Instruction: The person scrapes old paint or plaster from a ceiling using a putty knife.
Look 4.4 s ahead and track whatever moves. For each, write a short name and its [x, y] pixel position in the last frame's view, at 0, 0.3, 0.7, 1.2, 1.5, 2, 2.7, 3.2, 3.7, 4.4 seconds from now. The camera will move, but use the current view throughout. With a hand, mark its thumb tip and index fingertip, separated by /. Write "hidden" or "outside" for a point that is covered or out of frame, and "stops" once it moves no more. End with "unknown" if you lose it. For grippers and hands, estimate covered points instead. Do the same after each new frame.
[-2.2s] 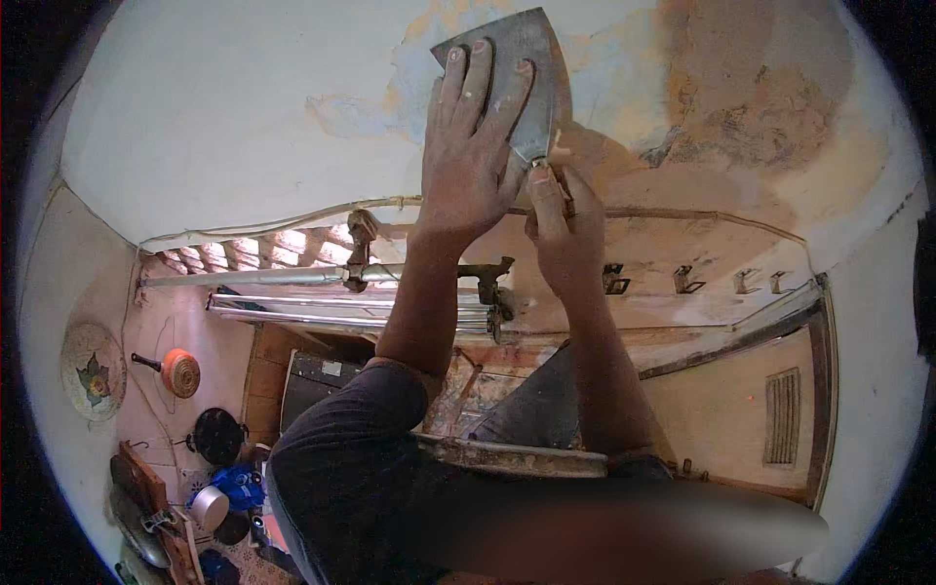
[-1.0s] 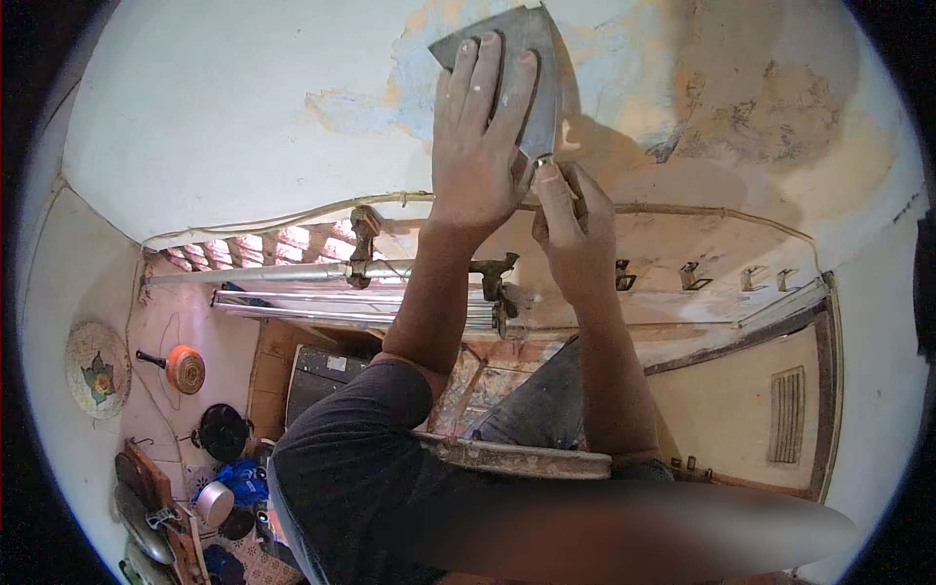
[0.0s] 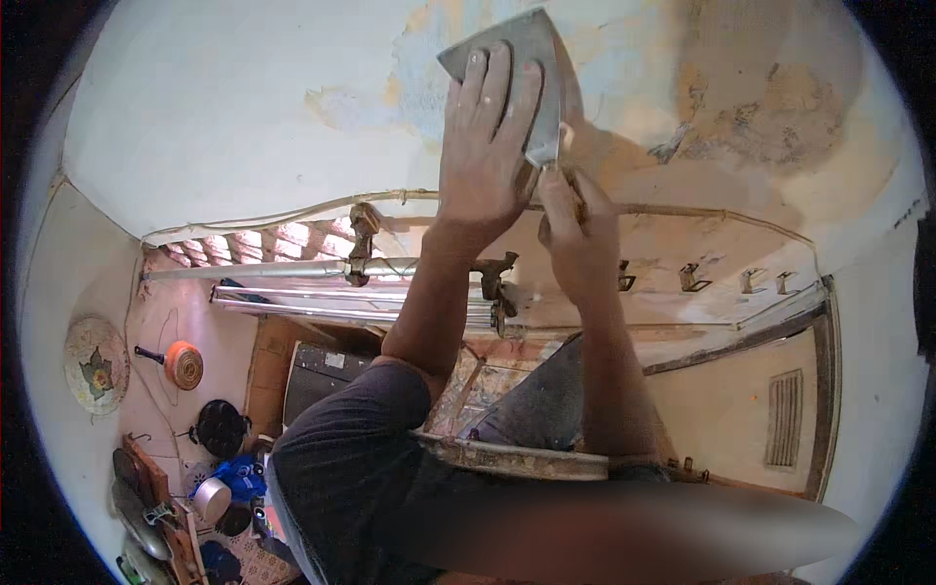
metal putty knife with yellow handle: [531, 108] [530, 88] [531, 106] [527, 106] [527, 105] [527, 102] [528, 98] [523, 107] [549, 119] [538, 113]
left hand: [547, 141]/[533, 67] [539, 134]/[524, 59] [544, 148]/[532, 69] [533, 144]/[534, 66] [550, 142]/[537, 62] [535, 142]/[530, 64] [550, 135]/[533, 59] [551, 153]/[531, 83] [561, 151]/[563, 85] [556, 155]/[554, 84]
right hand: [547, 169]/[541, 191] [547, 166]/[538, 185] [553, 169]/[553, 191] [542, 167]/[529, 190] [542, 169]/[532, 188] [548, 170]/[542, 197] [556, 153]/[549, 173] [545, 176]/[538, 196] [562, 175]/[547, 203] [550, 175]/[530, 195]

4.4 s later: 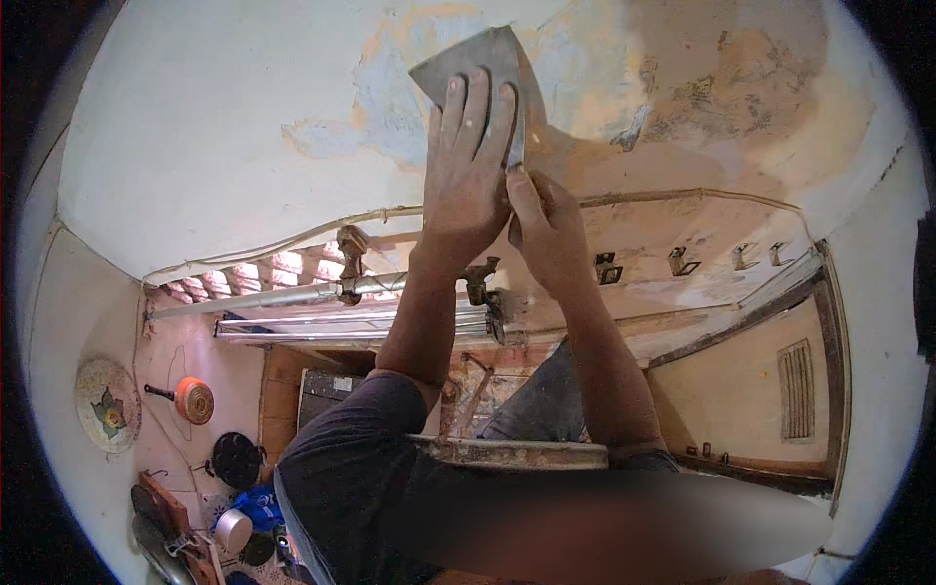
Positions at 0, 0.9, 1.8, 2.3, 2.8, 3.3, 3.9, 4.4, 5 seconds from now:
metal putty knife with yellow handle: [496, 120] [491, 107] [512, 127] [516, 121] [519, 117] [521, 124] [516, 119] [506, 111] [500, 105]
left hand: [517, 157]/[506, 90] [531, 143]/[507, 71] [538, 162]/[529, 92] [536, 161]/[538, 91] [536, 154]/[541, 88] [541, 156]/[543, 87] [539, 147]/[533, 75] [529, 148]/[527, 75] [526, 143]/[513, 62]
right hand: [513, 177]/[500, 200] [518, 167]/[510, 189] [527, 180]/[515, 208] [533, 178]/[518, 211] [535, 175]/[513, 203] [534, 175]/[517, 205] [533, 168]/[521, 197] [524, 170]/[516, 195] [528, 159]/[518, 190]

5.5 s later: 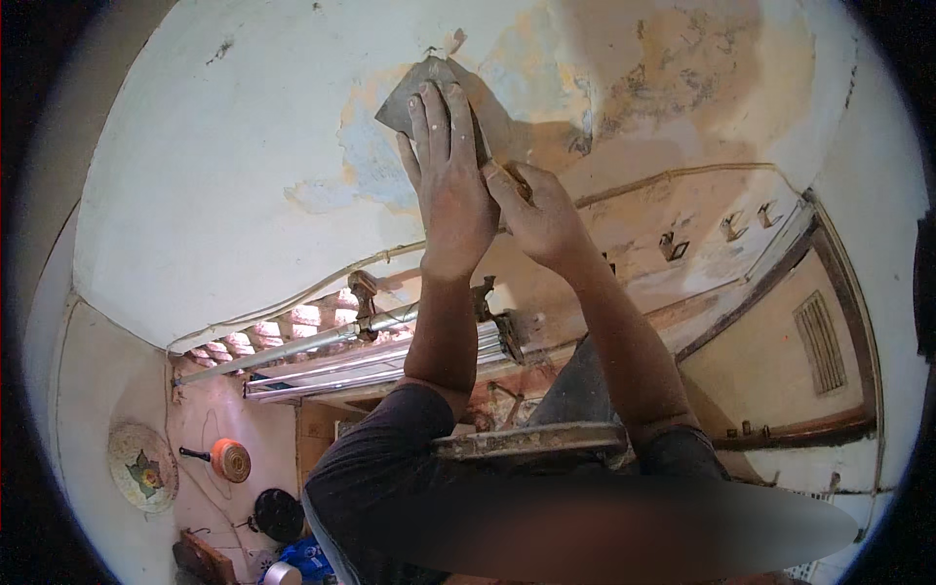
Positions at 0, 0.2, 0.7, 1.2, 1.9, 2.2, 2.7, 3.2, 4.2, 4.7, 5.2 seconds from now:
metal putty knife with yellow handle: [455, 135] [498, 178] [632, 190] [619, 82] [510, 232] [680, 332] [678, 374] [701, 304] [452, 135] stops
left hand: [494, 159]/[456, 96] [537, 212]/[503, 149] [590, 288]/[588, 261] [625, 358]/[635, 326] [598, 391]/[612, 368] [630, 331]/[633, 319] [572, 339]/[582, 352] [579, 387]/[584, 371] [451, 140]/[475, 98] [453, 132]/[486, 91] [445, 126]/[488, 87]
right hand: [493, 174]/[497, 199] [542, 215]/[549, 229] [665, 229]/[675, 247] [662, 108]/[678, 114] [556, 246]/[573, 232] [683, 356]/[685, 366] [677, 398]/[679, 396] [701, 333]/[690, 341] [449, 201]/[453, 208] [445, 205]/[453, 208] [437, 209]/[445, 196]

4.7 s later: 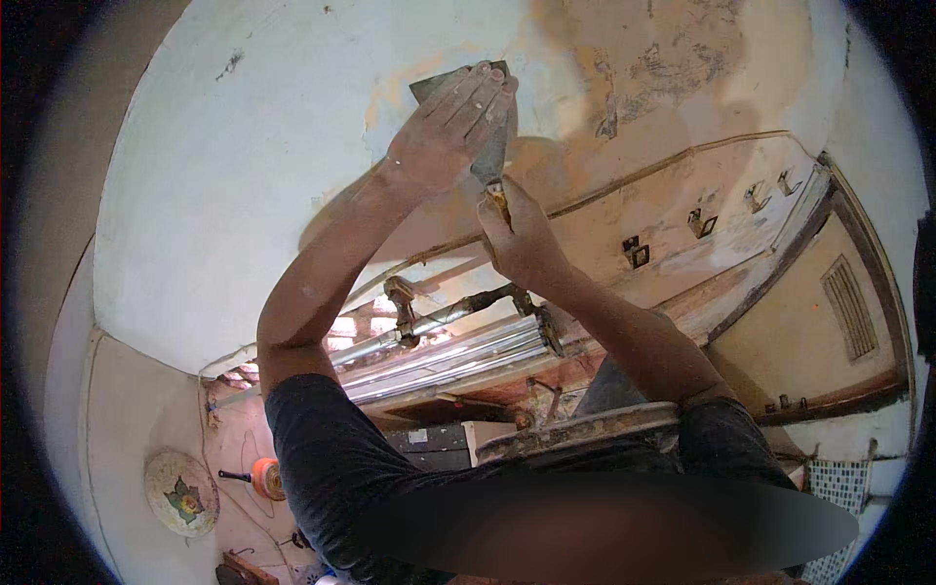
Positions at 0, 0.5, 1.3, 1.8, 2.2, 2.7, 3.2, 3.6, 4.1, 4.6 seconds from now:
metal putty knife with yellow handle: [481, 135] [479, 130] [485, 122] [491, 113] [500, 113] [510, 105] [543, 111] [482, 118] [495, 110] [500, 99]
left hand: [480, 126]/[509, 82] [471, 121]/[511, 78] [480, 113]/[516, 73] [483, 105]/[521, 66] [484, 102]/[527, 63] [503, 94]/[537, 58] [529, 103]/[564, 67] [472, 106]/[505, 64] [484, 101]/[525, 58] [484, 93]/[519, 54]
right hand: [479, 201]/[487, 203] [472, 205]/[478, 192] [483, 191]/[488, 194] [487, 181]/[489, 187] [492, 185]/[497, 185] [507, 177]/[513, 181] [539, 181]/[543, 189] [488, 188]/[495, 188] [500, 183]/[508, 180] [512, 187]/[518, 179]

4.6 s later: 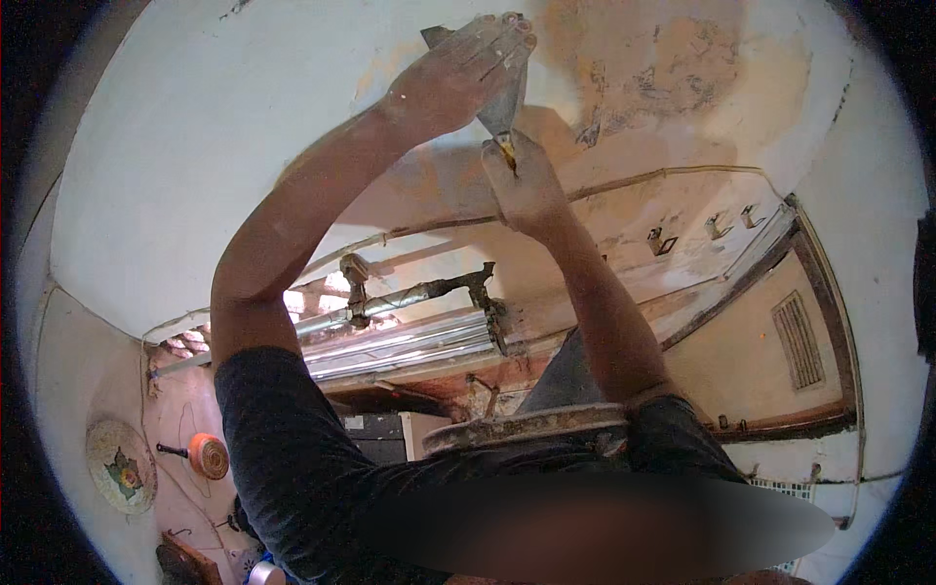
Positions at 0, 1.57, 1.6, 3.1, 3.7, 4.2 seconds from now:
metal putty knife with yellow handle: [491, 91] [529, 86] [532, 85] [697, 369] [660, 343] [652, 386]
left hand: [477, 83]/[520, 51] [510, 68]/[557, 42] [508, 70]/[556, 43] [607, 360]/[616, 334] [574, 342]/[567, 323] [552, 346]/[552, 335]
right hand: [486, 178]/[493, 171] [524, 147]/[530, 159] [524, 146]/[530, 159] [667, 387]/[672, 384] [641, 384]/[641, 374] [645, 393]/[649, 386]

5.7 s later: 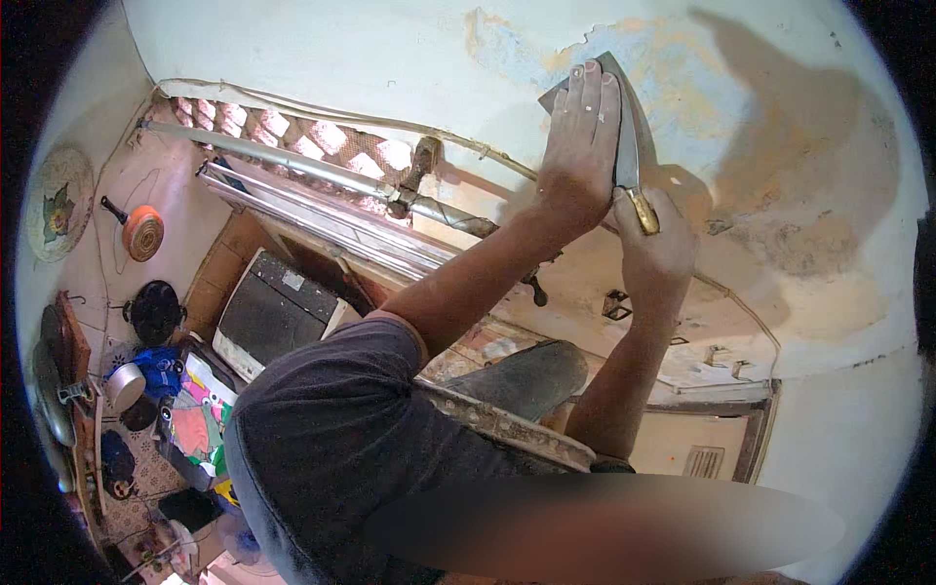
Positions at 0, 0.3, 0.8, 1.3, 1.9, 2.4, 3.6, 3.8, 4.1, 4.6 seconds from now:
metal putty knife with yellow handle: [611, 142] [609, 139] [572, 81] [539, 68] [588, 105] [569, 97] [553, 70] [565, 87] [559, 94] [535, 74]
left hand: [613, 130]/[598, 65] [620, 131]/[590, 58] [601, 98]/[546, 26] [580, 90]/[505, 16] [587, 102]/[544, 37] [591, 113]/[532, 33] [582, 96]/[507, 15] [584, 92]/[505, 13] [577, 98]/[510, 19] [579, 97]/[491, 16]
right hand: [614, 179]/[631, 192] [617, 172]/[635, 188] [601, 136]/[621, 139] [570, 115]/[596, 127] [600, 147]/[622, 152] [590, 138]/[612, 144] [577, 120]/[603, 125] [570, 114]/[597, 124] [573, 124]/[604, 135] [566, 118]/[594, 124]

